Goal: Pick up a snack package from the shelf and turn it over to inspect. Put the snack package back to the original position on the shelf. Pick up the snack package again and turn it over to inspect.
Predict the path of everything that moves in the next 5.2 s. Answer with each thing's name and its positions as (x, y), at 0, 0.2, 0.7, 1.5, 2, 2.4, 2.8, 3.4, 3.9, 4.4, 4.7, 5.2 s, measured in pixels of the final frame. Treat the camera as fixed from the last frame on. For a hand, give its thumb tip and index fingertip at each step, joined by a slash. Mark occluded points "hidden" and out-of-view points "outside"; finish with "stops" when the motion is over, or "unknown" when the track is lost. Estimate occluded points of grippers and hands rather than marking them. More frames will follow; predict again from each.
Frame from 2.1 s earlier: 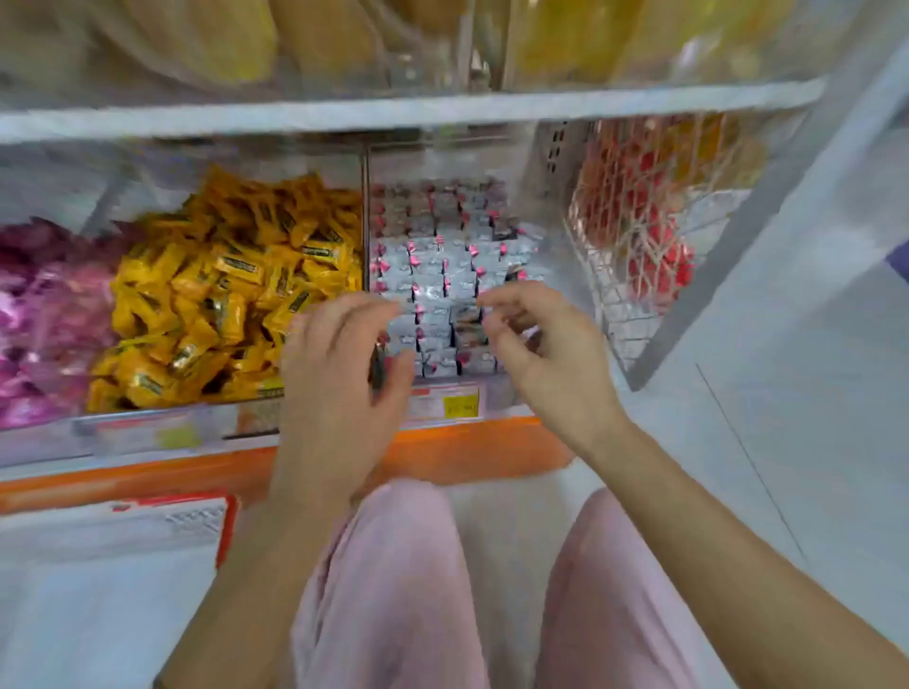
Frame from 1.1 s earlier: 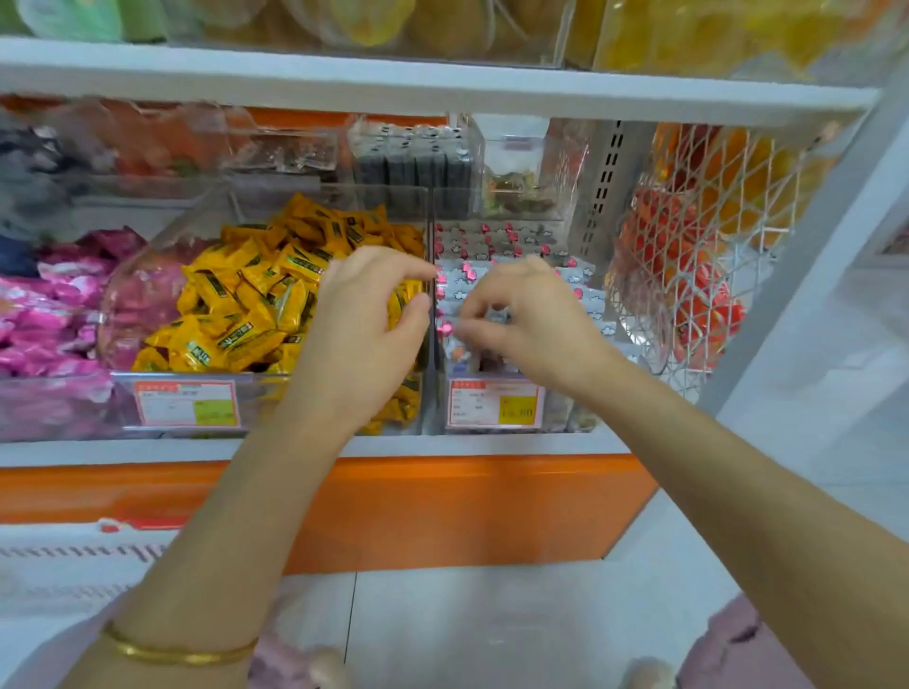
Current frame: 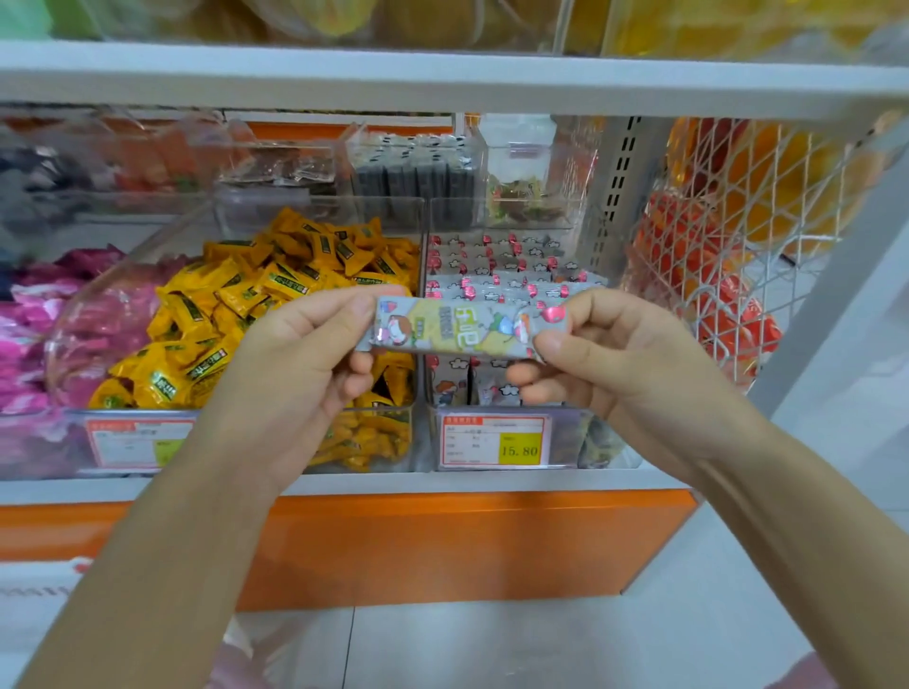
silver cartoon snack package: (462, 327) (462, 334) (475, 328) (486, 358) (470, 321) (512, 330) (459, 376) (450, 387) stops
silver cartoon snack package: hidden hidden hidden hidden hidden hidden (450, 351) (450, 351) (465, 315) (486, 295) (457, 300) (465, 306)
left hand: (372, 302)/(409, 296) (371, 313)/(404, 300) (412, 318)/(420, 303) (466, 340)/(466, 324) (409, 284)/(425, 335) (429, 328)/(441, 303) (419, 325)/(441, 294) (416, 324)/(439, 289) (413, 321)/(437, 284) (404, 288)/(433, 292) (360, 278)/(391, 315) (374, 294)/(389, 321)
right hand: (544, 348)/(552, 345) (543, 358)/(553, 336) (542, 337)/(549, 328) (523, 322)/(533, 341) (507, 344)/(509, 278) (529, 310)/(543, 288) (435, 379)/(456, 329) (467, 315)/(447, 317) (478, 258)/(484, 274) (555, 274)/(548, 293) (543, 296)/(531, 310) (542, 313)/(530, 284)

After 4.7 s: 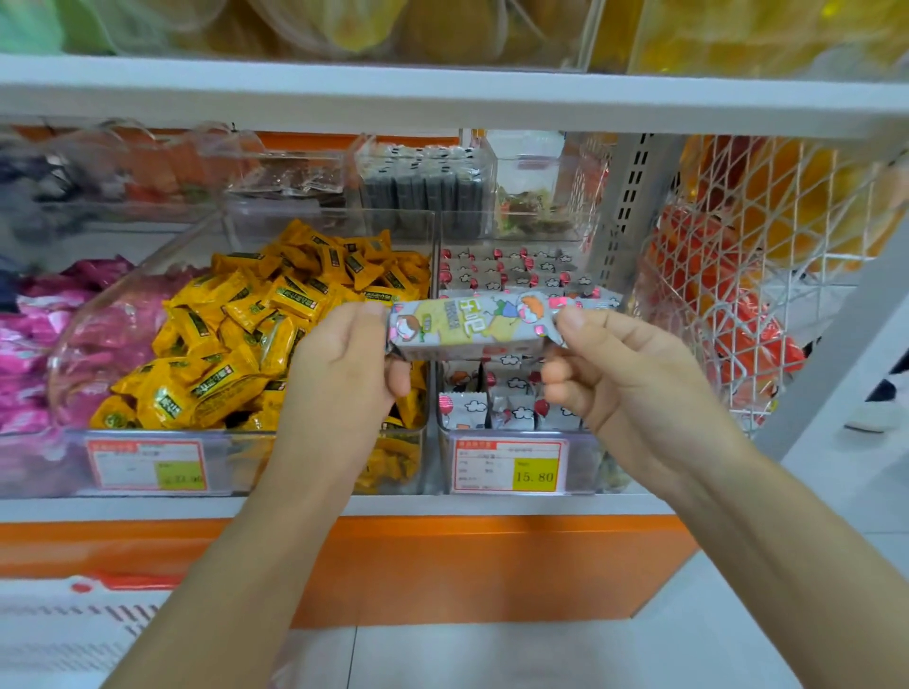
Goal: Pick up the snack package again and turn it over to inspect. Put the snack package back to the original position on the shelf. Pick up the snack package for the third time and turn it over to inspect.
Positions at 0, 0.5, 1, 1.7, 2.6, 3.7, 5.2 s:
silver cartoon snack package: (473, 322) (481, 328) (492, 333) (497, 363) (485, 317) (462, 378) (462, 378)
silver cartoon snack package: hidden hidden hidden hidden hidden (458, 349) (493, 329)
left hand: (372, 297)/(403, 336) (386, 313)/(402, 343) (423, 311)/(441, 285) (480, 346)/(459, 344) (447, 323)/(460, 307) (418, 376)/(447, 292) (414, 289)/(403, 336)
right hand: (563, 320)/(549, 333) (559, 335)/(546, 304) (544, 336)/(572, 338) (530, 331)/(542, 347) (528, 336)/(541, 279) (489, 322)/(454, 323) (575, 319)/(571, 332)

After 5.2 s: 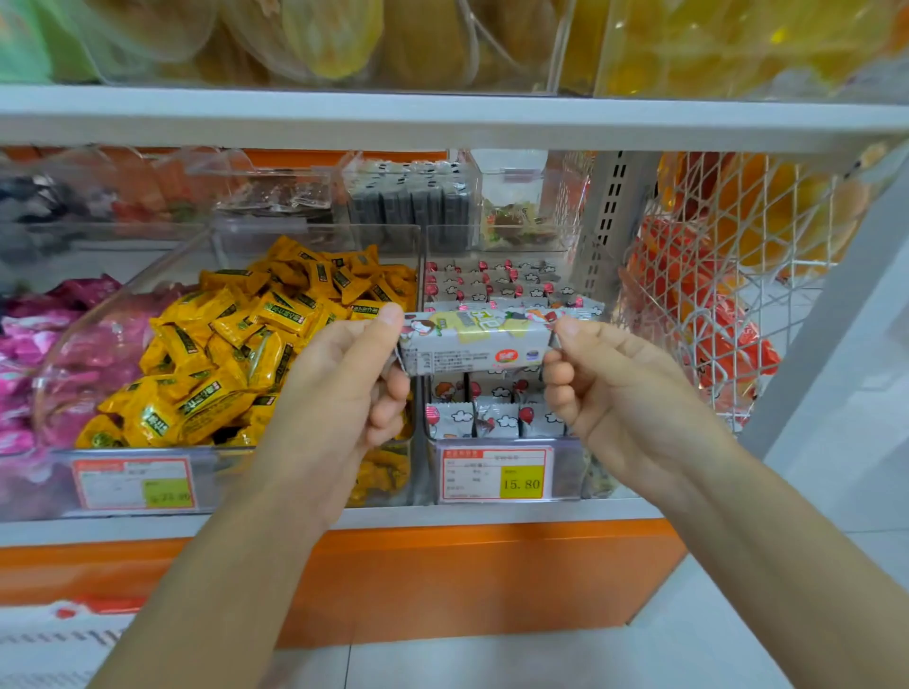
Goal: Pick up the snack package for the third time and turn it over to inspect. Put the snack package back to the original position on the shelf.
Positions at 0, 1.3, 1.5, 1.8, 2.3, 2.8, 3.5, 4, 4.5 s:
silver cartoon snack package: (476, 340) (480, 337) (483, 350) (485, 362) (484, 372) (544, 313) (544, 319) (470, 329) (447, 367)
left hand: (399, 303)/(390, 348) (425, 331)/(443, 305) (431, 357)/(448, 307) (448, 351)/(449, 323) (432, 339)/(458, 342) (431, 327)/(422, 289) (503, 367)/(463, 361) (482, 407)/(484, 381) (417, 359)/(423, 308)
right hand: (556, 328)/(553, 341) (535, 336)/(540, 310) (530, 340)/(526, 311) (520, 340)/(526, 337) (512, 336)/(518, 347) (565, 300)/(560, 297) (566, 298)/(565, 299) (441, 343)/(466, 313) (467, 329)/(443, 346)

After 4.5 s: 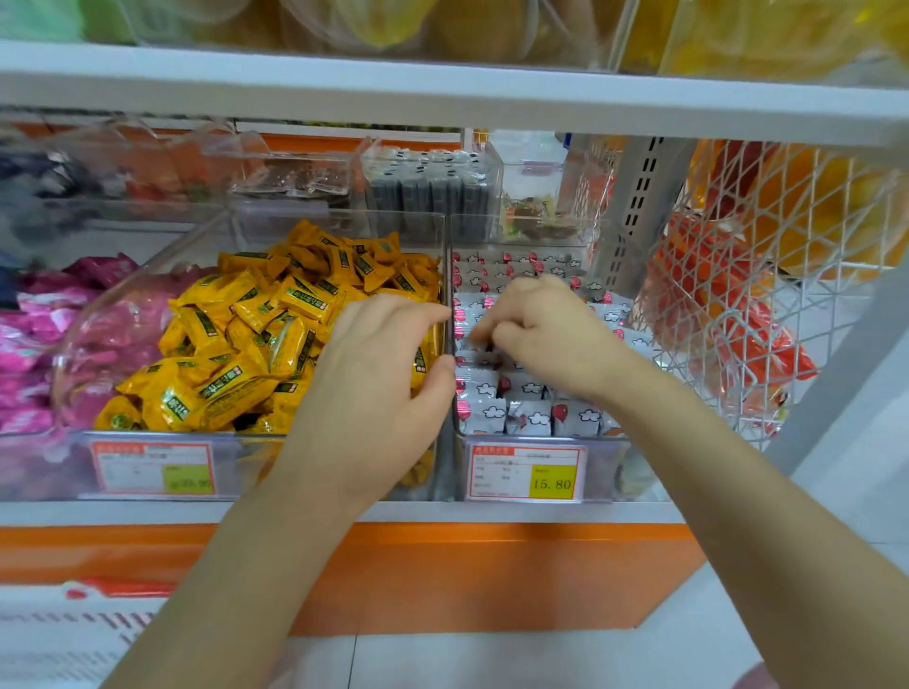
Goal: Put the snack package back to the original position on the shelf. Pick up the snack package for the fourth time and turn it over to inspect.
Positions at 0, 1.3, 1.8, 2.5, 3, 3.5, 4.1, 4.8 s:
silver cartoon snack package: (474, 338) (510, 315) (510, 314) (538, 307) (508, 316) (517, 321) (509, 306) (520, 335)
left hand: (447, 349)/(453, 297) (404, 286)/(433, 325) (398, 304)/(424, 327) (442, 328)/(447, 315) (411, 322)/(412, 304) (419, 312)/(456, 285) (451, 308)/(462, 282) (468, 319)/(482, 274)
right hand: (493, 322)/(467, 337) (580, 325)/(570, 334) (575, 334)/(579, 318) (602, 304)/(592, 309) (577, 316)/(579, 299) (585, 308)/(580, 313) (571, 306)/(569, 267) (544, 350)/(555, 315)

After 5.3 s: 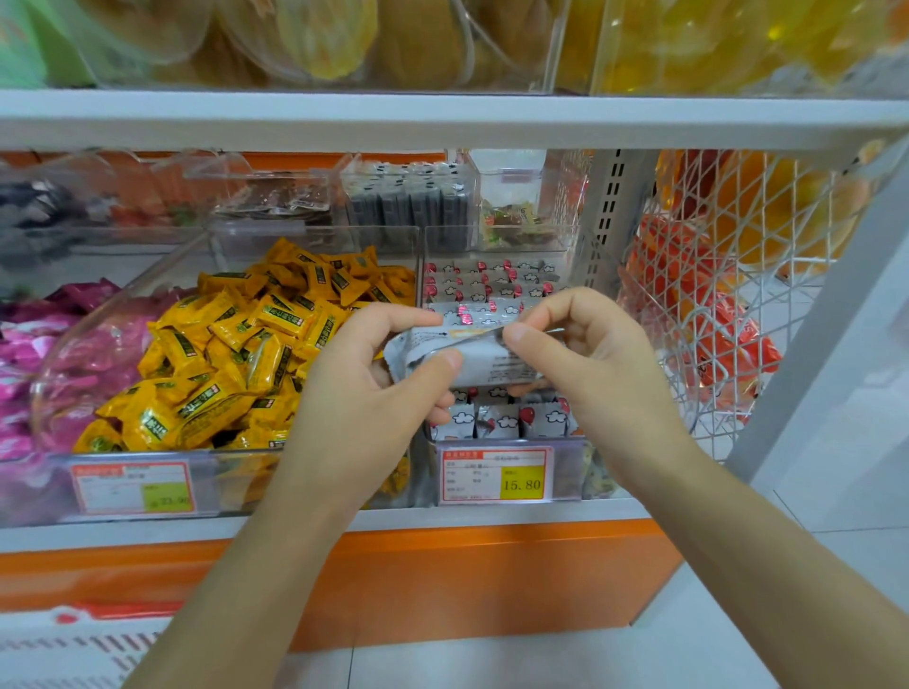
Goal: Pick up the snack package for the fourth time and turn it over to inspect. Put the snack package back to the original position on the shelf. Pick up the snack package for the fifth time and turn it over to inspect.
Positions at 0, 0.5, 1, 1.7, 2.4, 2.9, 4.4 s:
silver cartoon snack package: (466, 355) (463, 341) (493, 301) (443, 345) stops
silver cartoon snack package: hidden hidden hidden (439, 311) (467, 280) (458, 309) (454, 316)
left hand: (451, 349)/(447, 317) (406, 316)/(422, 315) (432, 340)/(424, 287) (420, 339)/(422, 282) (405, 326)/(401, 281) (387, 294)/(420, 325) (388, 301)/(421, 309)
right hand: (502, 327)/(518, 337) (492, 360)/(491, 308) (506, 281)/(520, 251) (453, 287)/(440, 298) (524, 233)/(519, 241) (533, 290)/(520, 295) (526, 295)/(521, 300)

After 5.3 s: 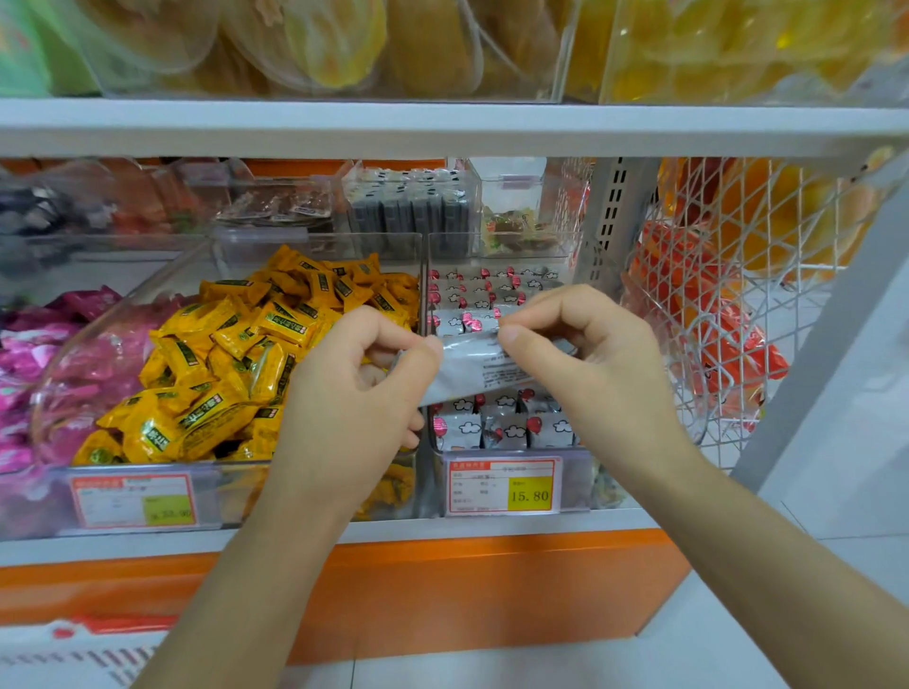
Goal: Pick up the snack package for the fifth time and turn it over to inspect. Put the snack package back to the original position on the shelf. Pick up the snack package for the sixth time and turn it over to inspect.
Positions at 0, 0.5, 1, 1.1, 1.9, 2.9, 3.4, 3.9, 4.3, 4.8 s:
silver cartoon snack package: (480, 364) (484, 347) (471, 321) (505, 304) (450, 323) (446, 334) hidden hidden hidden hidden
silver cartoon snack package: hidden hidden hidden hidden hidden (461, 282) (492, 319) (473, 325) (469, 321) (482, 329)
left hand: (433, 337)/(427, 357) (464, 356)/(449, 304) (437, 325)/(445, 291) (437, 335)/(414, 279) (430, 340)/(420, 290) (430, 338)/(419, 289) (428, 328)/(443, 327) (378, 308)/(404, 347) (379, 316)/(391, 337) (387, 306)/(423, 301)
right hand: (500, 333)/(502, 337) (517, 317)/(518, 342) (507, 324)/(502, 301) (534, 301)/(537, 296) (437, 330)/(454, 313) (474, 238)/(473, 251) (558, 304)/(551, 317) (539, 325)/(538, 330) (534, 330)/(536, 317) (524, 343)/(520, 296)

